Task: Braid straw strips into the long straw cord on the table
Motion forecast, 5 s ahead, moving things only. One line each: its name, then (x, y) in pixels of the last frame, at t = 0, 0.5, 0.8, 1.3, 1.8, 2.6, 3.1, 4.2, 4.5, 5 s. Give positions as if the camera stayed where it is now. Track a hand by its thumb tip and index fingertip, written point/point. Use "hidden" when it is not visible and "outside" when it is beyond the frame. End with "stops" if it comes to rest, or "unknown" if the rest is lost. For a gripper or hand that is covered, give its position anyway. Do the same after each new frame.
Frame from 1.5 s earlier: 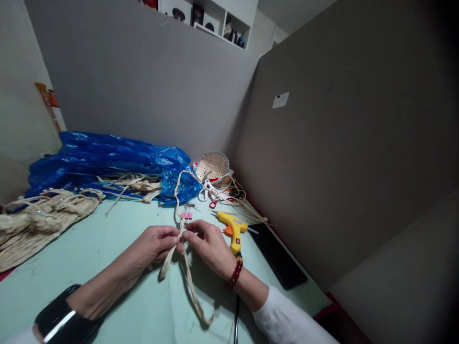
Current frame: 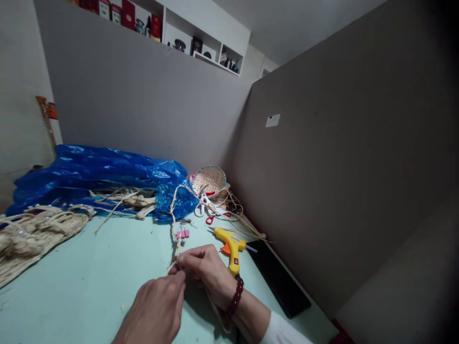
left hand: (187, 286)/(189, 298) (186, 253)/(177, 263) (180, 262)/(171, 273) (181, 263)/(167, 278) (186, 260)/(170, 273) (180, 262)/(175, 283) (166, 299)/(180, 296) (180, 264)/(170, 276) (183, 267)/(166, 284) (186, 266)/(175, 278)
right hand: (179, 260)/(173, 271) (180, 262)/(173, 267) (185, 268)/(178, 280) (176, 276)/(177, 283) (181, 261)/(182, 275) (182, 260)/(176, 267) (182, 267)/(176, 277) (183, 271)/(181, 282) (175, 279)/(183, 291) (182, 254)/(180, 268)

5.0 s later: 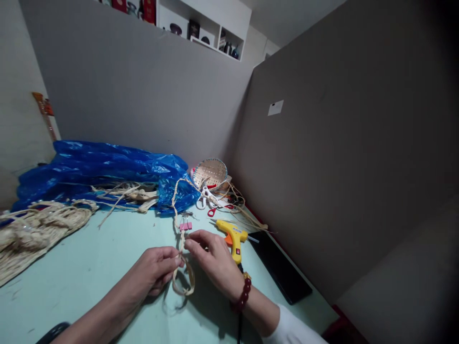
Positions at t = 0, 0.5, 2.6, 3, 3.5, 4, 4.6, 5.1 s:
left hand: (187, 257)/(177, 269) (184, 260)/(179, 277) (178, 268)/(168, 274) (184, 257)/(169, 272) (186, 264)/(182, 276) (182, 263)/(172, 281) (187, 273)/(179, 294) (187, 258)/(178, 270)
right hand: (183, 246)/(181, 260) (181, 259)/(180, 273) (179, 275)/(183, 280) (170, 295)/(174, 296) (177, 258)/(190, 276) (183, 258)/(187, 275) (180, 261)/(176, 269) (185, 271)/(182, 280)

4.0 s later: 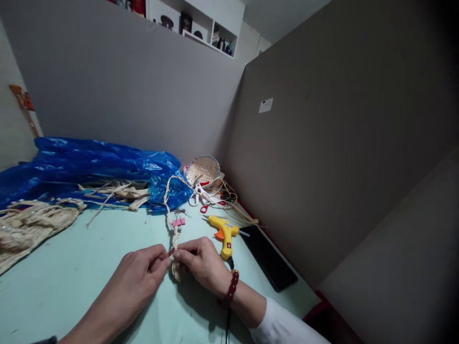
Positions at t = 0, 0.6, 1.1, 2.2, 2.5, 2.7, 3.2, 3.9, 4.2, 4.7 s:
left hand: (173, 258)/(164, 276) (178, 268)/(171, 288) (178, 253)/(170, 266) (177, 263)/(166, 272) (179, 257)/(171, 263) (182, 257)/(174, 270) (172, 259)/(164, 279) (175, 250)/(172, 257) (180, 253)/(173, 262) (173, 266)/(164, 277)
right hand: (175, 254)/(178, 270) (171, 256)/(167, 264) (176, 265)/(174, 274) (176, 279)/(175, 288) (183, 247)/(177, 253) (165, 259)/(167, 271) (173, 256)/(168, 266) (171, 258)/(166, 267) (173, 260)/(170, 266) (175, 273)/(176, 276)

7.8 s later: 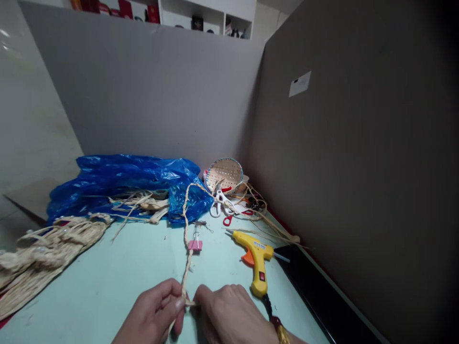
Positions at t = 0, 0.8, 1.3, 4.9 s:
braided straw cord: (187, 267) (183, 272) (187, 275) (201, 267)
left hand: (194, 290)/(183, 312) (186, 304)/(178, 301) (189, 299)/(173, 307) (198, 310)/(211, 312)
right hand: (209, 326)/(205, 313) (208, 297)/(198, 295) (198, 308)/(193, 290) unknown

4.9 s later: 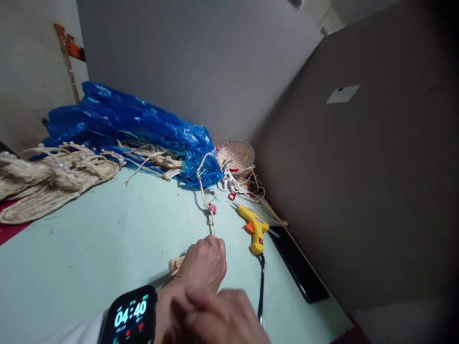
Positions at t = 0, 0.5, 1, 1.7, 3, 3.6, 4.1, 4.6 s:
braided straw cord: (212, 225) (210, 221) (208, 212) (210, 220) (215, 218) (207, 221) stops
left hand: (208, 254)/(216, 258) (195, 246)/(208, 245) (206, 227)/(192, 244) (209, 243)/(198, 244) unknown

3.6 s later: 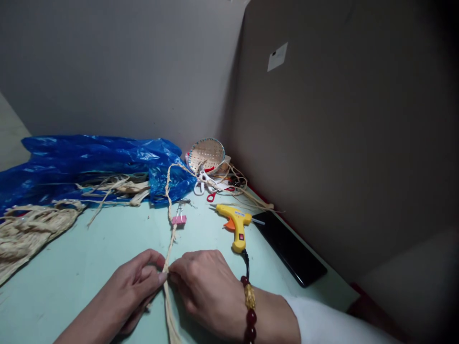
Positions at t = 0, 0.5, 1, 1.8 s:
left hand: (173, 270)/(165, 278) (174, 274)/(163, 292) unknown
right hand: (180, 284)/(181, 293) (162, 294)/(174, 300) (164, 304)/(169, 296) (173, 302)/(177, 295)

